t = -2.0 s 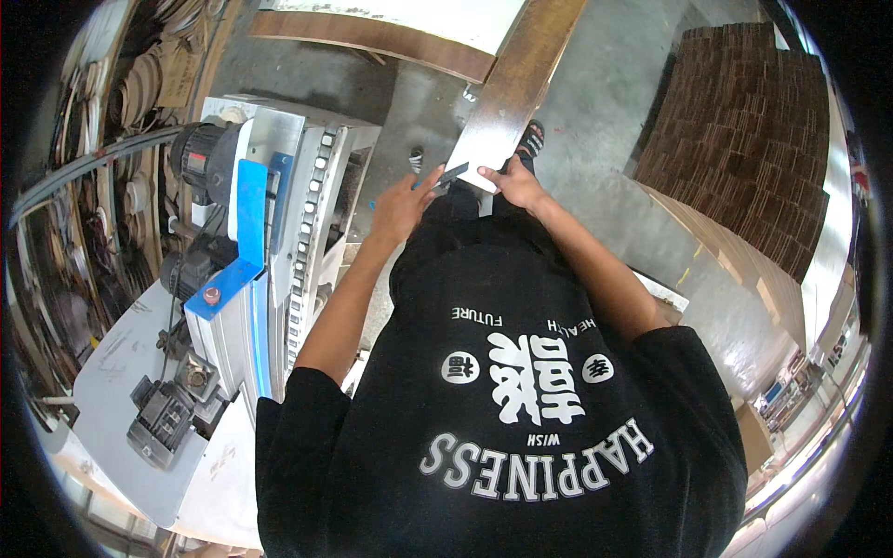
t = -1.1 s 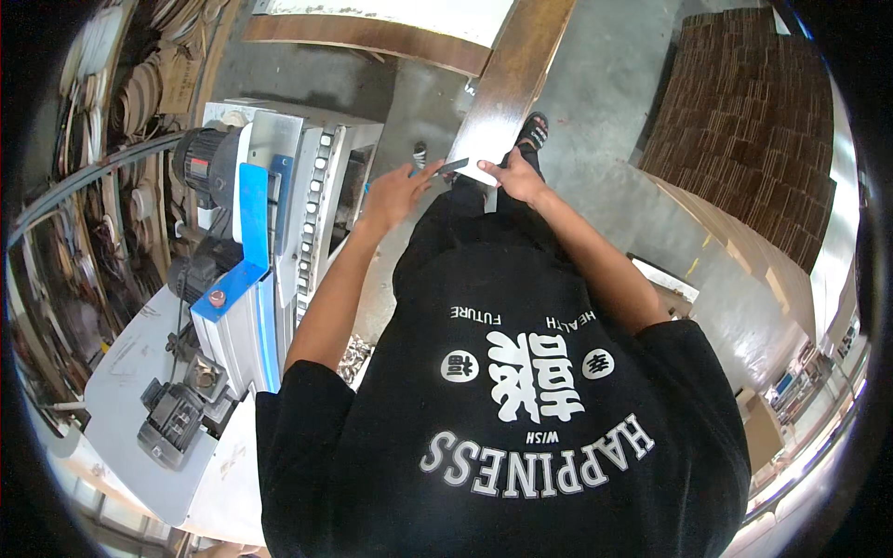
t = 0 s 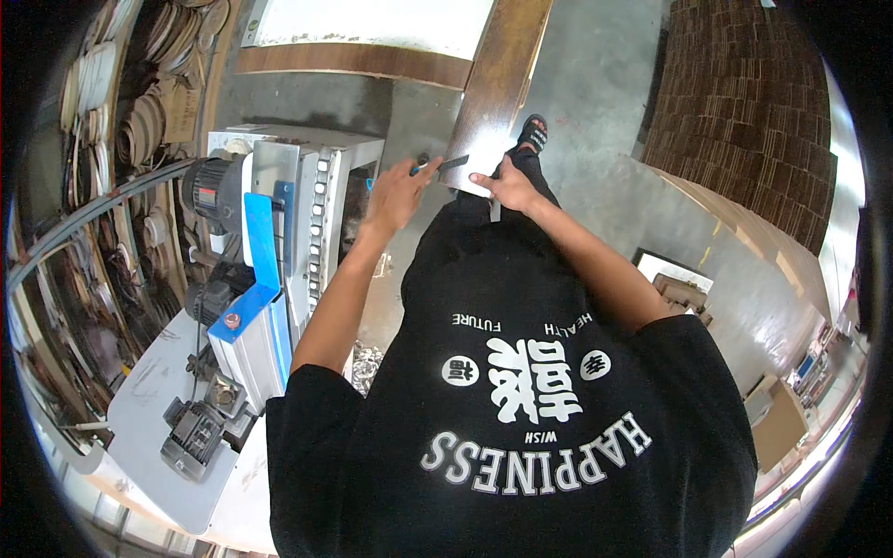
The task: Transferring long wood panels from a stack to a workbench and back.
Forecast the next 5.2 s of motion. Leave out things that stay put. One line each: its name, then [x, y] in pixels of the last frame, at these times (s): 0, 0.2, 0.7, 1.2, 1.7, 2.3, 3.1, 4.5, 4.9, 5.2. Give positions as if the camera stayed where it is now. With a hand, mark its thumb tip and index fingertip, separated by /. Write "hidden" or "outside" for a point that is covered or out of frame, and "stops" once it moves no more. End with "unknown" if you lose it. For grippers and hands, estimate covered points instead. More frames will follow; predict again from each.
blue utility knife: [435, 166] [443, 143] [448, 104] [457, 75] [476, 10] outside outside hidden hidden outside
long brown wood panel: [511, 39] [509, 41] outside outside outside outside outside outside outside outside
left hand: [424, 182]/[440, 158] [426, 161]/[445, 137] [438, 120]/[459, 100] [447, 91]/[469, 71] [468, 24]/[488, 9] outside outside unknown
right hand: [470, 175]/[491, 160] [469, 176]/[493, 162] [537, 159]/[534, 163] [602, 190]/[600, 194] [636, 165]/[633, 169] [664, 141]/[659, 146] [704, 31]/[701, 35] outside outside unknown

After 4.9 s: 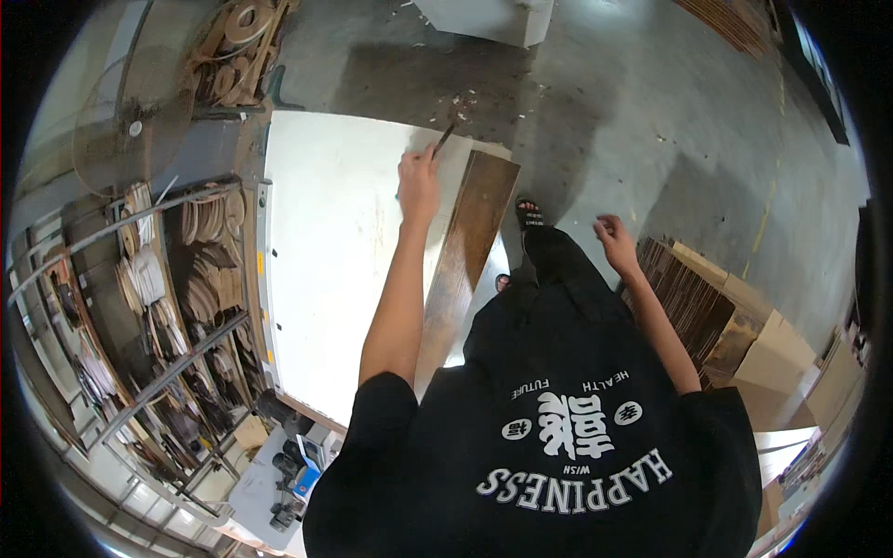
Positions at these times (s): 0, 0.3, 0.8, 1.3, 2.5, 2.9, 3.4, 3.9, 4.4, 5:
blue utility knife: [435, 148] [388, 238] [379, 266] stops
long brown wood panel: [444, 310] [454, 312] [451, 323] [452, 319] [456, 328] [447, 318] [429, 330] [419, 326] [459, 386] [624, 361]
left hand: [435, 165]/[435, 148] [402, 253]/[378, 239] [461, 326]/[411, 313] [462, 327]/[413, 313] [449, 325]/[418, 311] [464, 311]/[410, 319] [426, 375]/[440, 368] [414, 390]/[417, 378] [450, 456]/[449, 441] [603, 449]/[595, 431]
right hand: [595, 224]/[600, 219] [517, 207]/[492, 171] [518, 177]/[459, 170] [503, 174]/[487, 131] [519, 164]/[463, 162] [519, 157]/[458, 158] [518, 154]/[463, 149] [454, 201]/[430, 180] [374, 163]/[374, 157] [340, 232]/[351, 223]

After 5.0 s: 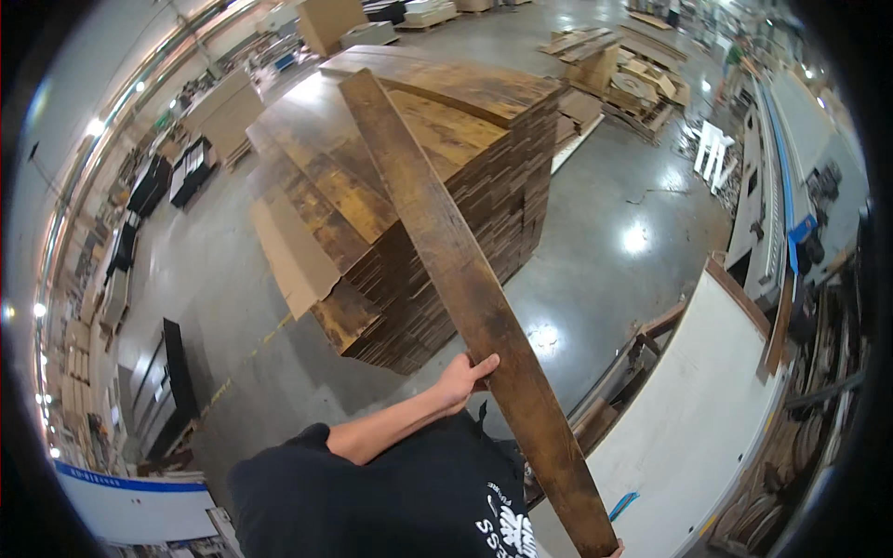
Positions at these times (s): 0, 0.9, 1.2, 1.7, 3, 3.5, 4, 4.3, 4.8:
long brown wood panel: [463, 286] [306, 270] [316, 260] [313, 257] stops
left hand: [497, 355]/[503, 352] [328, 294]/[339, 298] [341, 288]/[340, 300] [336, 273]/[317, 271] [327, 266]/[309, 259] [327, 266]/[309, 259] [330, 267]/[311, 259] [328, 267]/[310, 259] [341, 332]/[332, 318]
right hand: [622, 544]/[615, 539] [554, 472]/[556, 468] [532, 441]/[535, 444] [451, 378]/[470, 383] [382, 323]/[406, 321] [382, 319]/[404, 320] [388, 319]/[403, 319] [471, 386]/[474, 386] [494, 488]/[493, 489]

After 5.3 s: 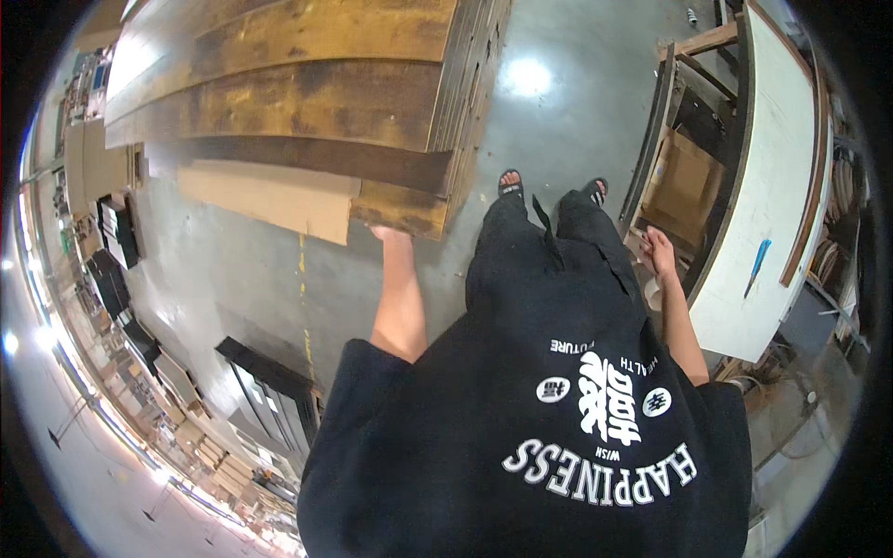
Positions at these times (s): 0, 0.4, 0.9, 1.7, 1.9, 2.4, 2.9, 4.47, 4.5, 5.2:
long brown wood panel: [819, 153] [819, 153] [819, 153] [819, 153] [819, 153] [819, 153] [819, 153] hidden hidden [850, 226]
left hand: [365, 209]/[381, 188] [364, 250]/[388, 244] [383, 252]/[406, 242] [344, 213]/[360, 193] [334, 208]/[349, 189] [403, 216]/[415, 204] [496, 203]/[501, 207] [811, 95]/[808, 107] [813, 97]/[809, 108] [807, 118]/[803, 147]
right hand: [649, 231]/[644, 230] [644, 230]/[639, 227] [654, 244]/[650, 241] [648, 229]/[646, 226] [645, 208]/[642, 203] [644, 228]/[641, 224] [653, 255]/[649, 252] [730, 199]/[725, 203] [727, 199]/[721, 203] [725, 244]/[712, 247]

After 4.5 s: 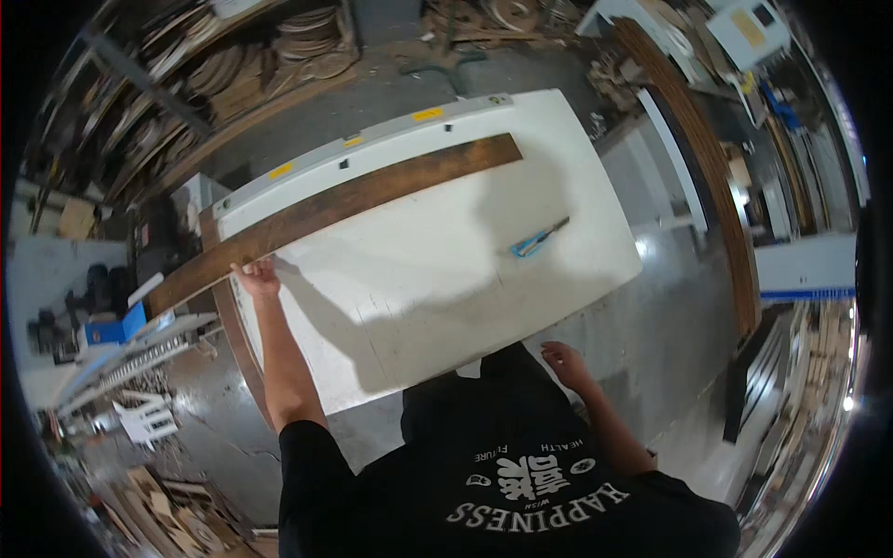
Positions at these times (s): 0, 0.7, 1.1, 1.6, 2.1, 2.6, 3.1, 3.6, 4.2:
long brown wood panel: [293, 223] [443, 248] [615, 293] [634, 302] [603, 310] [615, 306] [608, 305] [591, 308] [567, 310]
left hand: [236, 264]/[254, 254] [310, 295]/[338, 258] [346, 328]/[368, 321] [370, 348]/[382, 330] [367, 358]/[378, 342] [368, 356]/[376, 346] [375, 354]/[382, 348] [392, 355]/[401, 357] [470, 335]/[457, 342]
right hand: [545, 354]/[544, 346] [577, 325]/[575, 316] [621, 263]/[613, 263] [611, 270]/[606, 268] [612, 276]/[603, 285] [637, 261]/[643, 262] [640, 261]/[648, 265] [637, 261]/[646, 264] [523, 243]/[531, 231]

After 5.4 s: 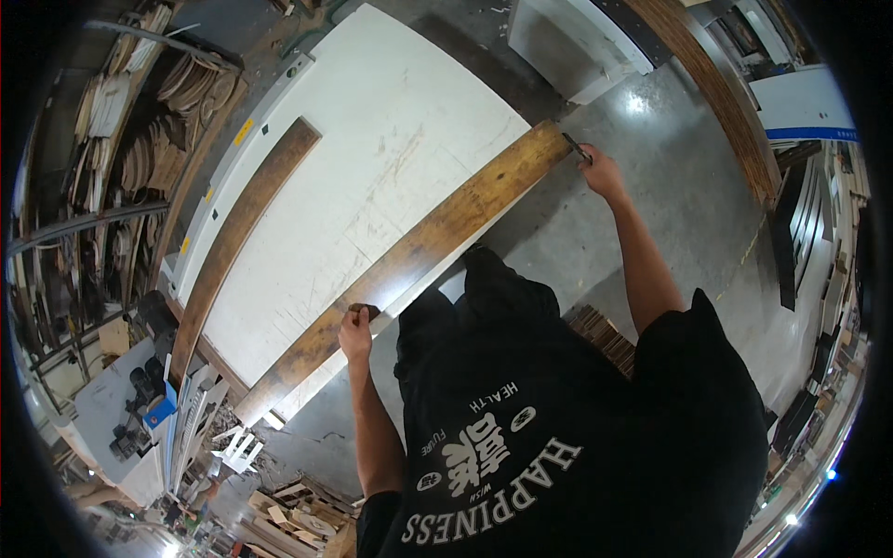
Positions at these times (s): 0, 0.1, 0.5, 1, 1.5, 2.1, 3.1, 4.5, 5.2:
blue utility knife: [583, 153] [582, 154] [583, 154] [572, 183] [511, 121] [449, 132] stops
long brown wood panel: [398, 268] [398, 269] [396, 272] [389, 278] [366, 300] [338, 323] [396, 264] stops
long brown wood panel: [220, 255] [220, 255] [220, 255] [220, 255] [220, 255] [220, 255] [220, 255] [366, 300] [373, 293]
left hand: [365, 308]/[360, 320] [365, 308]/[360, 320] [365, 308]/[361, 319] [366, 308]/[362, 318] [371, 309]/[367, 317] [379, 300]/[375, 301] [226, 306]/[235, 295] [275, 337]/[279, 338] [289, 355]/[300, 339]
right hand: [583, 162]/[582, 145] [583, 162]/[581, 145] [584, 161]/[581, 146] [577, 185]/[573, 170] [517, 131]/[508, 113] [450, 145]/[442, 121] [493, 274]/[502, 278] [560, 182]/[571, 171] [538, 179]/[556, 180]

